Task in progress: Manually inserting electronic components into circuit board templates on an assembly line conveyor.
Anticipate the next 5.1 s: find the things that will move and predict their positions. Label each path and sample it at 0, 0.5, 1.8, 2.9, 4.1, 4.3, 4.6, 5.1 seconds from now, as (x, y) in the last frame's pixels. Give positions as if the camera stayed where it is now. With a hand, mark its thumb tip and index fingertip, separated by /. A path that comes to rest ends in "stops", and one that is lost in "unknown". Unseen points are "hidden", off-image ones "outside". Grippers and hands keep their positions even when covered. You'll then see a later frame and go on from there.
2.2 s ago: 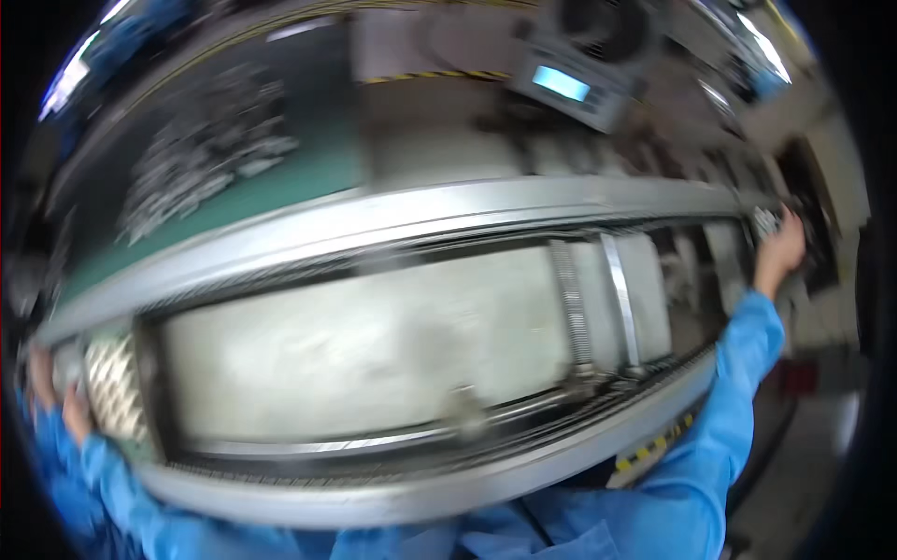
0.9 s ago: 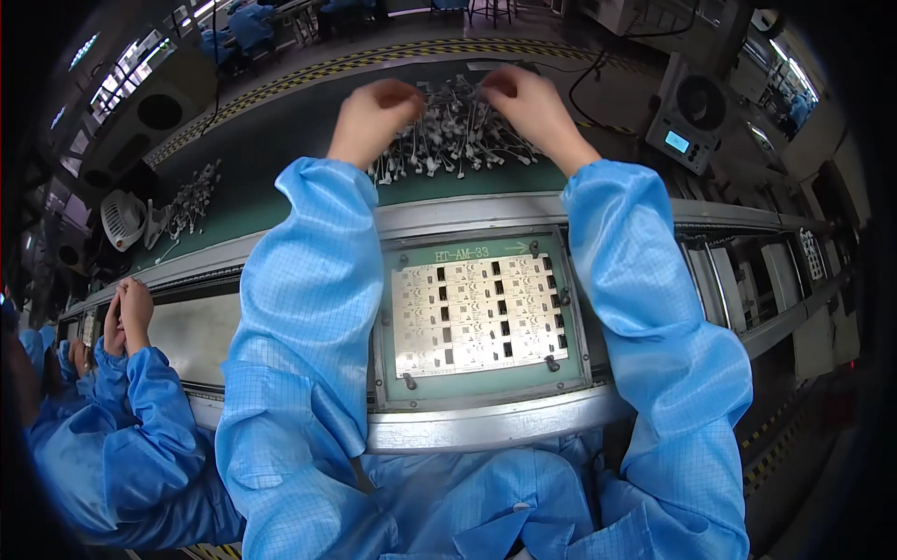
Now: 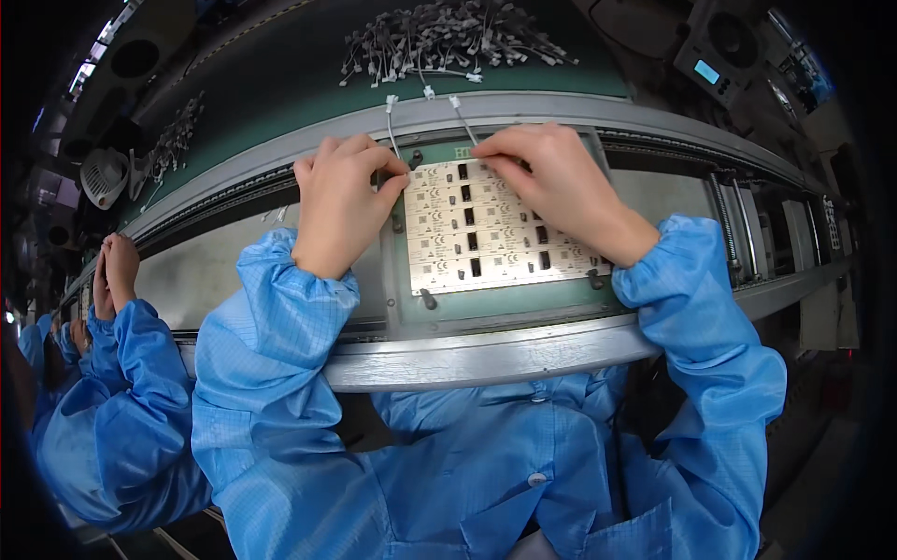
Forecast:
white connector wire: hidden hidden (356, 39) (346, 106) (402, 146) (398, 144) (395, 94) (405, 154)
left hand: (396, 181)/(396, 177) (403, 185)/(403, 182) (347, 5)/outside (359, 148)/(351, 138) (408, 192)/(410, 187) (399, 184)/(403, 176) (381, 174)/(393, 160) (402, 205)/(403, 197)
right hand: (488, 161)/(481, 152) (496, 161)/(495, 153) (488, 174)/(490, 174) (418, 68)/(410, 55) (548, 70)/(546, 68) (602, 89)/(596, 77) (631, 92)/(631, 82) (623, 101)/(623, 93)

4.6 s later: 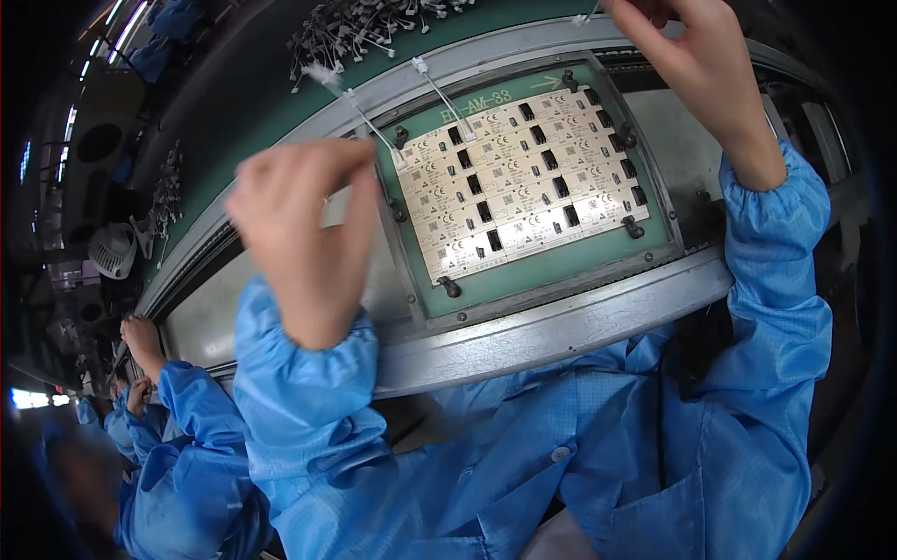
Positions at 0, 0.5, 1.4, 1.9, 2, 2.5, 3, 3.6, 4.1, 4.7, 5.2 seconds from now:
white connector wire: (334, 87) (381, 140) (378, 137) (381, 143) (382, 141) (382, 148) (382, 148) (382, 148) hidden hidden hidden
white connector wire: (591, 14) (588, 31) hidden hidden hidden (505, 21) (485, 45) (457, 109) stops
white connector wire: hidden hidden hidden hidden hidden hidden hidden (268, 34) (369, 21) (283, 34) (366, 126)
left hand: (357, 173)/(362, 156) (398, 193)/(397, 185) (397, 183)/(394, 173) (395, 193)/(394, 181) (394, 192)/(394, 179) (364, 149)/(364, 140) (368, 62)/(373, 54) (271, 52)/(267, 48) (386, 123)/(383, 88) (321, 86)/(309, 73) (426, 176)/(421, 168)
right hand: (618, 0)/outside (612, 14)/(608, 4) (585, 29)/(594, 24) (583, 34)/(586, 27) (584, 30)/(587, 23) (575, 42)/(547, 21) (528, 96)/(526, 89) (505, 150)/(507, 146) (548, 195)/(499, 164) (556, 47)/(523, 22) (441, 25)/(430, 24)

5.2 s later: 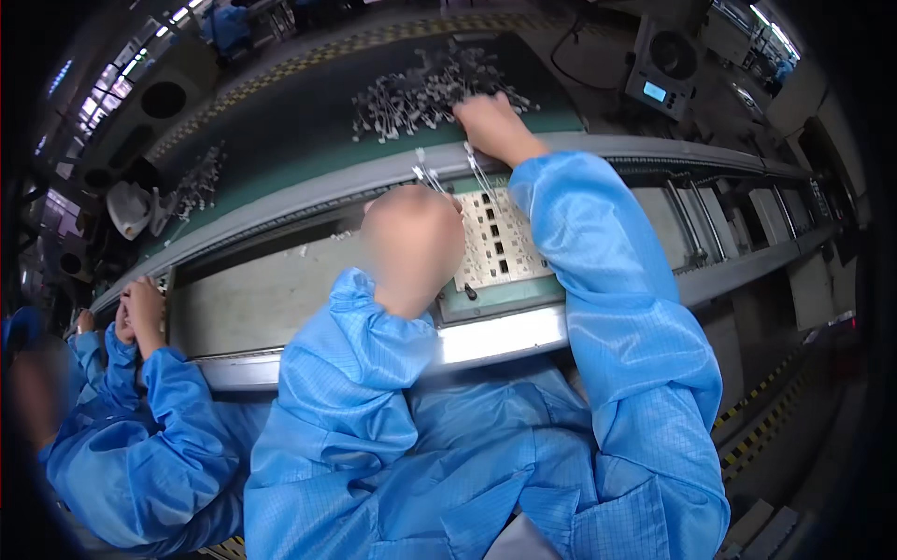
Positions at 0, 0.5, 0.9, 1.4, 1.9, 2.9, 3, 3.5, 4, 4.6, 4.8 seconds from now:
white connector wire: (422, 178) (440, 196) (431, 204) (432, 204) (435, 206) (429, 212) (429, 212) (429, 212) (429, 212) hidden hidden
white connector wire: hidden (485, 112) (500, 115) (525, 138) (500, 138) (486, 199) stops
white connector wire: hidden hidden hidden hidden hidden hidden hidden hidden (367, 129) (439, 211) (432, 215)
left hand: (455, 220)/(454, 214) (451, 231)/(447, 226) (436, 244)/(435, 236) (431, 248)/(433, 236) (439, 252)/(441, 242) (384, 126)/(381, 122) (385, 130)/(378, 129) (349, 134)/(347, 126) (345, 140)/(347, 128) (442, 255)/(447, 248) (445, 257)/(450, 251)
right hand: (470, 123)/(462, 120) (488, 109)/(484, 101) (525, 123)/(521, 118) (559, 146)/(554, 139) (537, 152)/(527, 142) (509, 231)/(510, 224) (511, 229)/(510, 223) (547, 226)/(532, 206) (591, 214)/(582, 174) (416, 123)/(411, 115) (444, 85)/(440, 86)

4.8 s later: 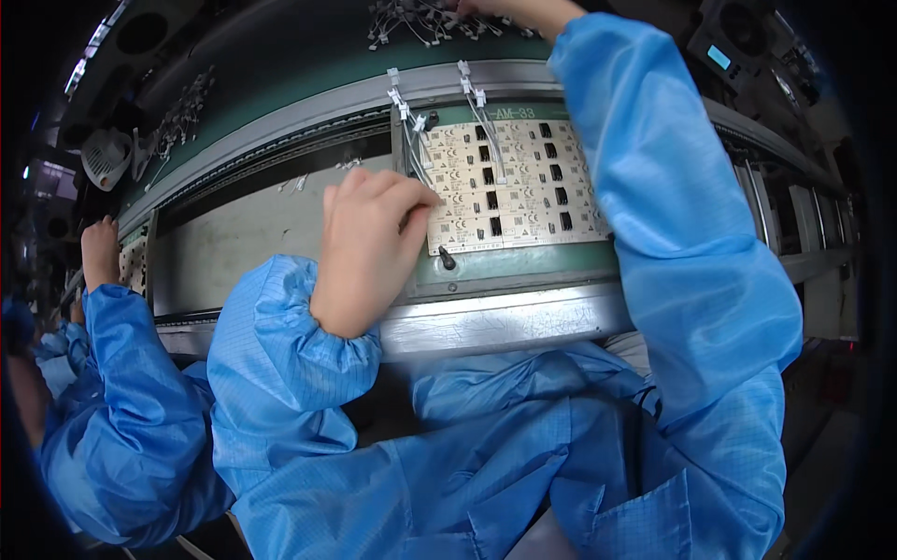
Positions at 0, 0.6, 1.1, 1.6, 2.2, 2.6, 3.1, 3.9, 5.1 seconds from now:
white connector wire: (418, 153) (420, 158) (421, 163) (425, 170) (425, 170) (425, 170) (425, 170) hidden hidden
white connector wire: hidden (631, 92) (614, 97) (570, 91) (562, 115) (510, 148) (499, 156) (502, 171) (502, 171)
white connector wire: hidden hidden hidden hidden (399, 27) (417, 50) (387, 52) (430, 173) (436, 201)
left hand: (430, 207)/(437, 200) (418, 215)/(428, 204) (408, 232)/(423, 214) (373, 40)/(370, 15) (361, 13)/(359, 10) (392, 64)/(400, 54) (376, 62)/(378, 59) (424, 231)/(423, 224) (416, 261)/(430, 246)
right hand: outside (646, 95)/(573, 26) (595, 71)/(568, 85) (609, 89)/(574, 83) (572, 133)/(557, 119) (535, 174)/(531, 162) (523, 202)/(524, 196) (429, 51)/(438, 46) (641, 73)/(613, 63)

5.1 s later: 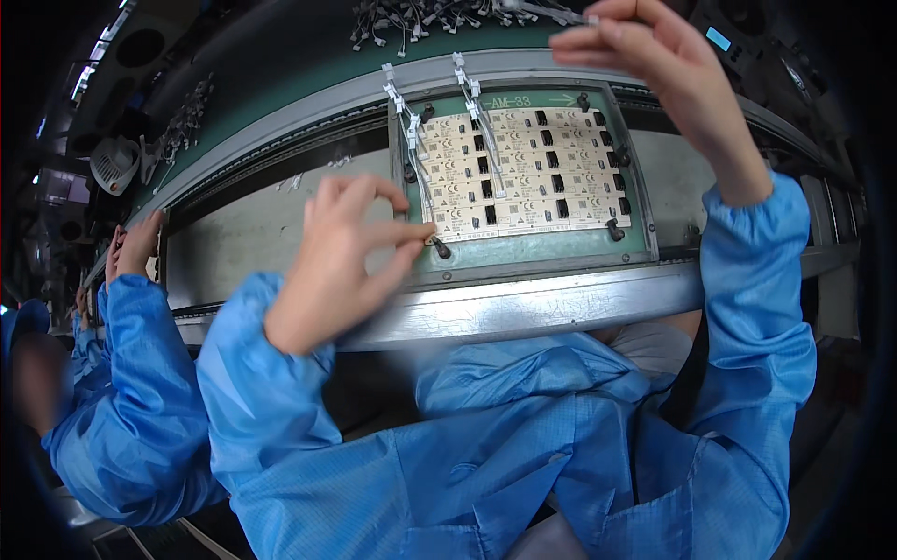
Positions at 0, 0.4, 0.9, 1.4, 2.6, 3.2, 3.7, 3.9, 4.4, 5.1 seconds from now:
white connector wire: (547, 13) (481, 90) (498, 148) hidden hidden hidden hidden hidden (503, 156) (503, 156)
white connector wire: hidden hidden hidden hidden (514, 54) (525, 53) (536, 57) (538, 68) stops
white connector wire: hidden hidden hidden hidden hidden (591, 56) (591, 57) (591, 48) (547, 78) (556, 87)
left hand: (403, 239)/(416, 223) (369, 48)/(363, 41) (365, 9)/(351, 11) (517, 95)/(527, 92) (518, 108)/(520, 108) (526, 112)/(527, 106) (526, 113)/(531, 108) (543, 130)/(543, 115) (386, 18)/(367, 11) outside
right hand: (609, 24)/(582, 20) (515, 155)/(519, 147) (515, 207)/(518, 201) (559, 65)/(545, 67) outside (617, 56)/(604, 47) (609, 76)/(601, 65) (615, 83)/(609, 70) (579, 132)/(576, 121) (582, 135)/(584, 126)

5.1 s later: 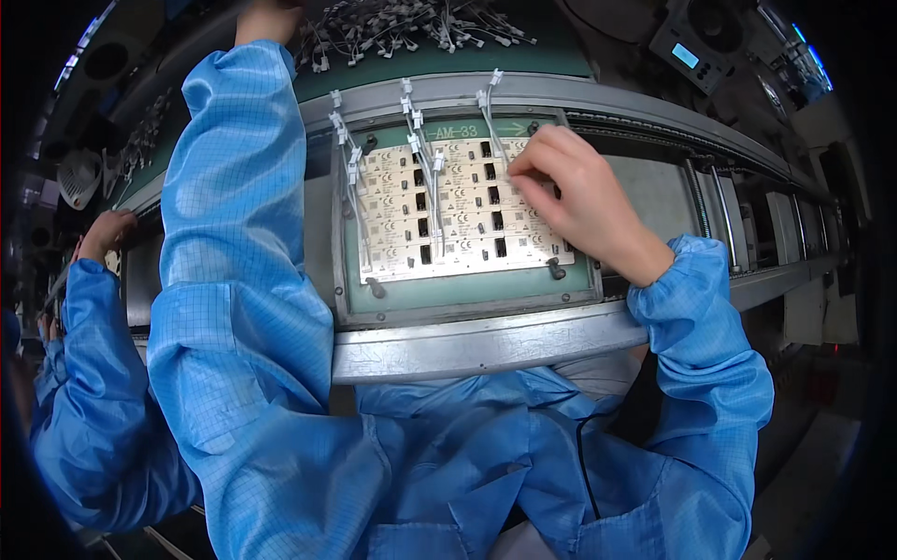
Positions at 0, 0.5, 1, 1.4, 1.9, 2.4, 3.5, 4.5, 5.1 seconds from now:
white connector wire: (492, 132) (473, 136) (481, 134) (483, 131) (482, 130) (482, 130) (482, 130) hidden hidden
white connector wire: hidden (273, 17) (396, 60) (393, 68) (378, 65) (444, 108) (492, 139) (493, 158) (493, 158)
white connector wire: hidden hidden hidden hidden hidden hidden (595, 112) (576, 82) (541, 120)
left hand: (293, 15)/(288, 9) (242, 2)/outside (363, 74)/(378, 56) (370, 76)/(384, 61) (401, 116)/(411, 104) (453, 176)/(464, 165) (487, 196)/(487, 190) (484, 60)/(451, 44) (465, 20)/(440, 23)
right hand: (518, 181)/(521, 172) (500, 188)/(502, 183) (505, 177)/(508, 172) (516, 175)/(515, 173) (506, 67)/(497, 57) (495, 27)/(469, 16) (584, 97)/(560, 86) (572, 75)/(564, 75) (557, 166)/(558, 155)

